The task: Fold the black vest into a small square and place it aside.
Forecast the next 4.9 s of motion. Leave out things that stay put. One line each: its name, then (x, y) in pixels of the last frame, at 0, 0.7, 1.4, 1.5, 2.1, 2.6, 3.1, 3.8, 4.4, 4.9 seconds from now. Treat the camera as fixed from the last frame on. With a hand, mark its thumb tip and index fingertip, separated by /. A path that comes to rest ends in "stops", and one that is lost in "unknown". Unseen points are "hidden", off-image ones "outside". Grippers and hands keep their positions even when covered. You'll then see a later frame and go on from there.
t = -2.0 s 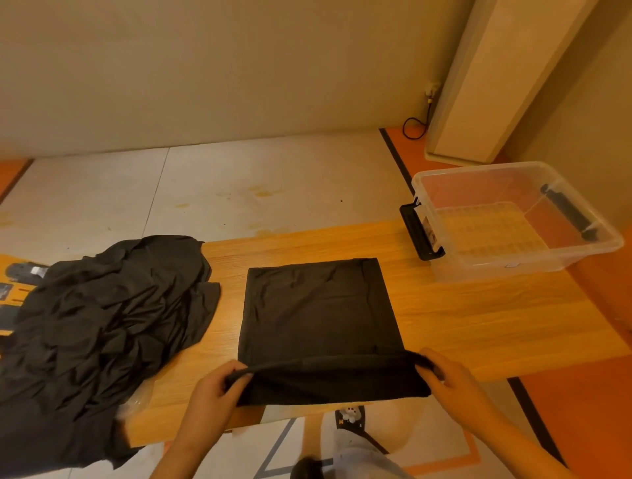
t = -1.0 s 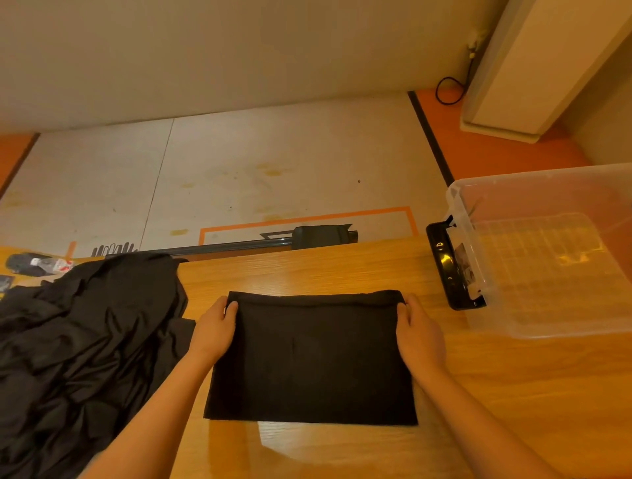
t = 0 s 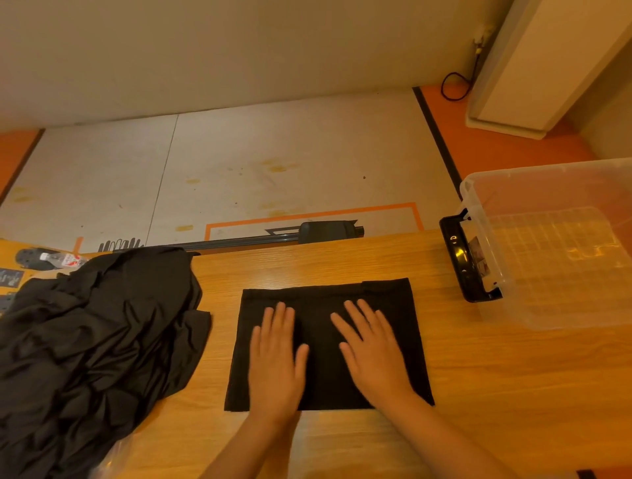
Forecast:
black vest: (326, 344) (326, 344) (330, 342) (330, 342) (331, 334) (330, 327) (330, 335) (331, 336) (341, 339) (339, 356)
left hand: (302, 341)/(287, 307) (294, 340)/(278, 306) (326, 316)/(321, 284) (328, 316)/(322, 283) (269, 303)/(248, 275) (320, 353)/(307, 322) (258, 357)/(238, 326) (309, 378)/(292, 345) (269, 358)/(257, 322) (338, 388)/(324, 355)
right hand: (344, 340)/(339, 317) (360, 324)/(364, 293) (327, 306)/(328, 279) (327, 307)/(327, 277) (386, 288)/(396, 259) (329, 345)/(332, 315) (399, 330)/(409, 301) (357, 373)/(361, 342) (403, 406)/(410, 379) (342, 385)/(343, 355)

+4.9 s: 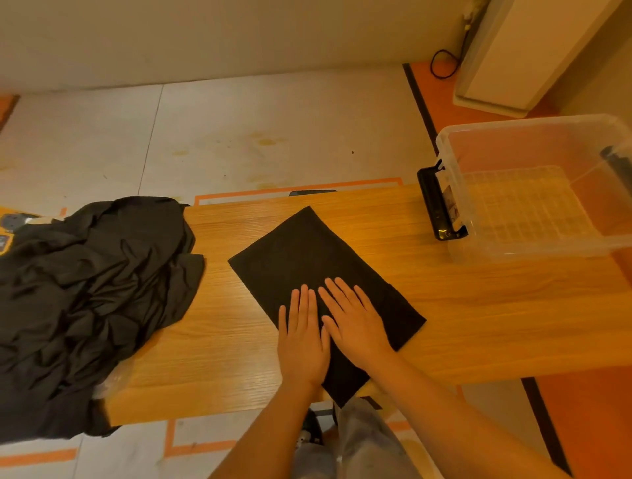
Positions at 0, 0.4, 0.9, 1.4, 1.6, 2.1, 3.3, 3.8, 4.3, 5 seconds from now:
black vest: (324, 291) (334, 301) (331, 308) (333, 311) (332, 307) (341, 336) (317, 292) (322, 294) (324, 288) (322, 289)
left hand: (322, 316)/(310, 292) (322, 322)/(314, 294) (333, 426)/(329, 361) (297, 407)/(320, 378) (296, 384)/(319, 363) (262, 310)/(288, 308) (299, 310)/(294, 281) (312, 240)/(309, 214) (304, 233)/(273, 207) (310, 377)/(298, 334)
right hand: (326, 314)/(327, 293) (362, 333)/(371, 307) (323, 419)/(338, 348) (375, 416)/(343, 366) (377, 415)/(350, 368) (389, 321)/(382, 327) (324, 278)/(330, 249) (313, 233)/(319, 207) (356, 217)/(371, 193) (321, 361)/(331, 324)

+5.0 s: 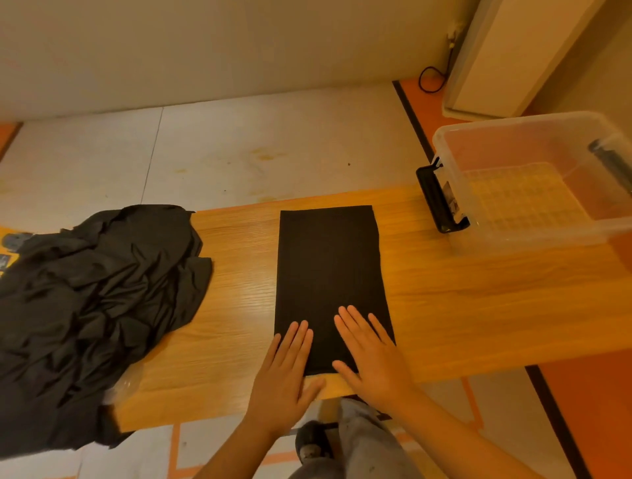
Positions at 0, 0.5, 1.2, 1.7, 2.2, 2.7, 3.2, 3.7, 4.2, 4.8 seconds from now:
black vest: (331, 286) (332, 316) (332, 304) (330, 281) (329, 277) (329, 264) (326, 276) (327, 271) stops
left hand: (323, 375)/(308, 333) (291, 432)/(311, 387) (283, 311)/(282, 323) (281, 254)/(279, 269) (281, 251)/(277, 255) (315, 274)/(301, 251) (301, 289)/(284, 264) (301, 267)/(283, 238) (314, 269)/(295, 244) (290, 252)/(271, 228)
right hand: (333, 358)/(341, 321) (375, 436)/(344, 371) (386, 304)/(388, 313) (349, 244)/(363, 234) (355, 235)/(360, 229) (320, 277)/(318, 257) (339, 282)/(344, 258) (343, 261)/(347, 234) (331, 256)/(335, 235) (368, 237)/(386, 212)

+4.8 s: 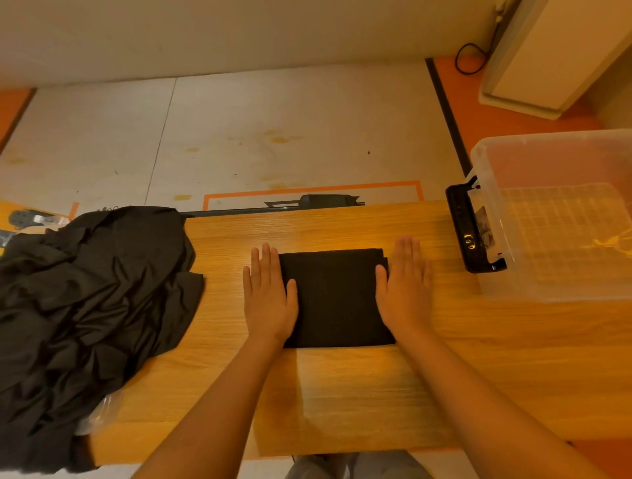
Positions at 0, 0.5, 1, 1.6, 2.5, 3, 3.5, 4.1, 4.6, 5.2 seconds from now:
black vest: (331, 298) (326, 299) (345, 310) (349, 335) (348, 383) (346, 369) (350, 346) (349, 339) (350, 339) (346, 335)
left hand: (290, 276)/(270, 246) (313, 315)/(294, 286) (312, 290)/(311, 253) (345, 456)/(331, 380) (311, 444)/(321, 428) (309, 361)/(312, 357) (306, 322)/(306, 324) (305, 311)/(298, 313) (282, 303)/(273, 310) (338, 358)/(333, 322)
right hand: (380, 265)/(403, 237) (333, 312)/(341, 285) (350, 354)/(368, 335) (351, 441)/(362, 362) (378, 443)/(364, 413) (370, 371)/(368, 367) (374, 331)/(373, 324) (378, 305)/(387, 301) (408, 301)/(418, 318) (348, 342)/(343, 319)

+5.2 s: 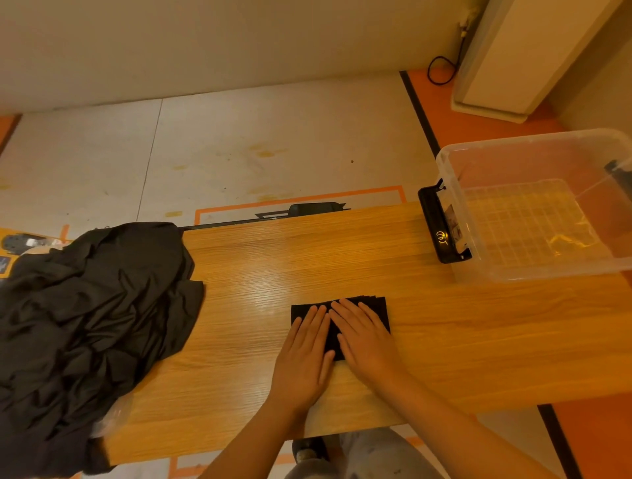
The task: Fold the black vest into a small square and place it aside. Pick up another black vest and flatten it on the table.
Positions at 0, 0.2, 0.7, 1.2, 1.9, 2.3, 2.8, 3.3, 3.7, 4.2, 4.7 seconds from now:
black vest: (338, 327) (335, 326) (333, 324) (335, 326) (345, 307) (389, 255) (374, 247) (385, 249) (408, 242) (413, 244) (413, 244)
left hand: (332, 347)/(326, 315) (331, 342)/(320, 311) (321, 323)/(313, 293) (309, 326)/(300, 294) (318, 343)/(332, 313) (367, 262)/(381, 235) (371, 296)/(369, 265) (359, 292)/(357, 269) (401, 293)/(398, 276) (352, 298)/(349, 266) (211, 296)/(200, 274)
right hand: (340, 332)/(335, 313) (330, 325)/(327, 301) (328, 324)/(326, 299) (361, 311)/(365, 285) (356, 335)/(353, 303) (383, 287)/(397, 260) (403, 282)/(397, 244) (379, 296)/(385, 273) (402, 294)/(420, 266) (377, 285)/(381, 255) (255, 285)/(248, 252)

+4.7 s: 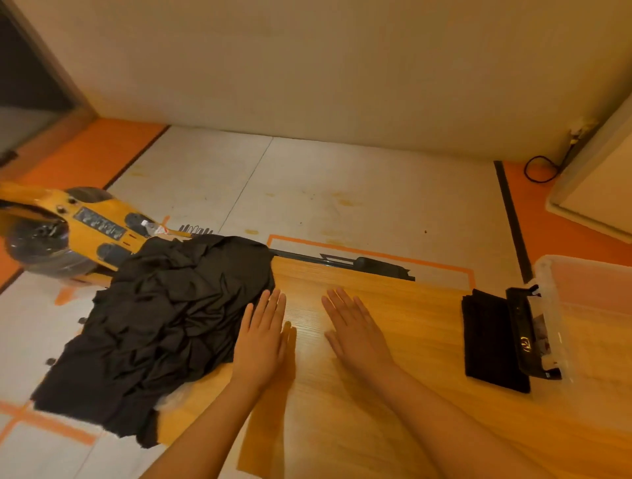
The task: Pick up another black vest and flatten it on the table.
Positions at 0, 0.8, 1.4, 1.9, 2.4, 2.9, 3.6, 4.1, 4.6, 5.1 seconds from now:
black vest: (178, 311) (207, 308) (227, 309) (342, 234) (465, 205) (470, 260) (383, 388) (378, 415) (382, 420) (381, 397)
left hand: (284, 322)/(278, 299) (167, 314)/(167, 293) (160, 269)/(165, 255) (241, 163)/(253, 167) (426, 49)/(427, 69) (488, 131)/(488, 155) (362, 358)/(357, 335) (377, 354)/(365, 351) (397, 354)/(389, 356) (330, 338)/(314, 335)
right hand: (323, 326)/(325, 293) (188, 290)/(183, 274) (205, 218)/(193, 227) (409, 120)/(401, 147) outside outside (451, 387)/(451, 364) (439, 380)/(445, 394) (405, 363)/(406, 358) (471, 374)/(493, 385)

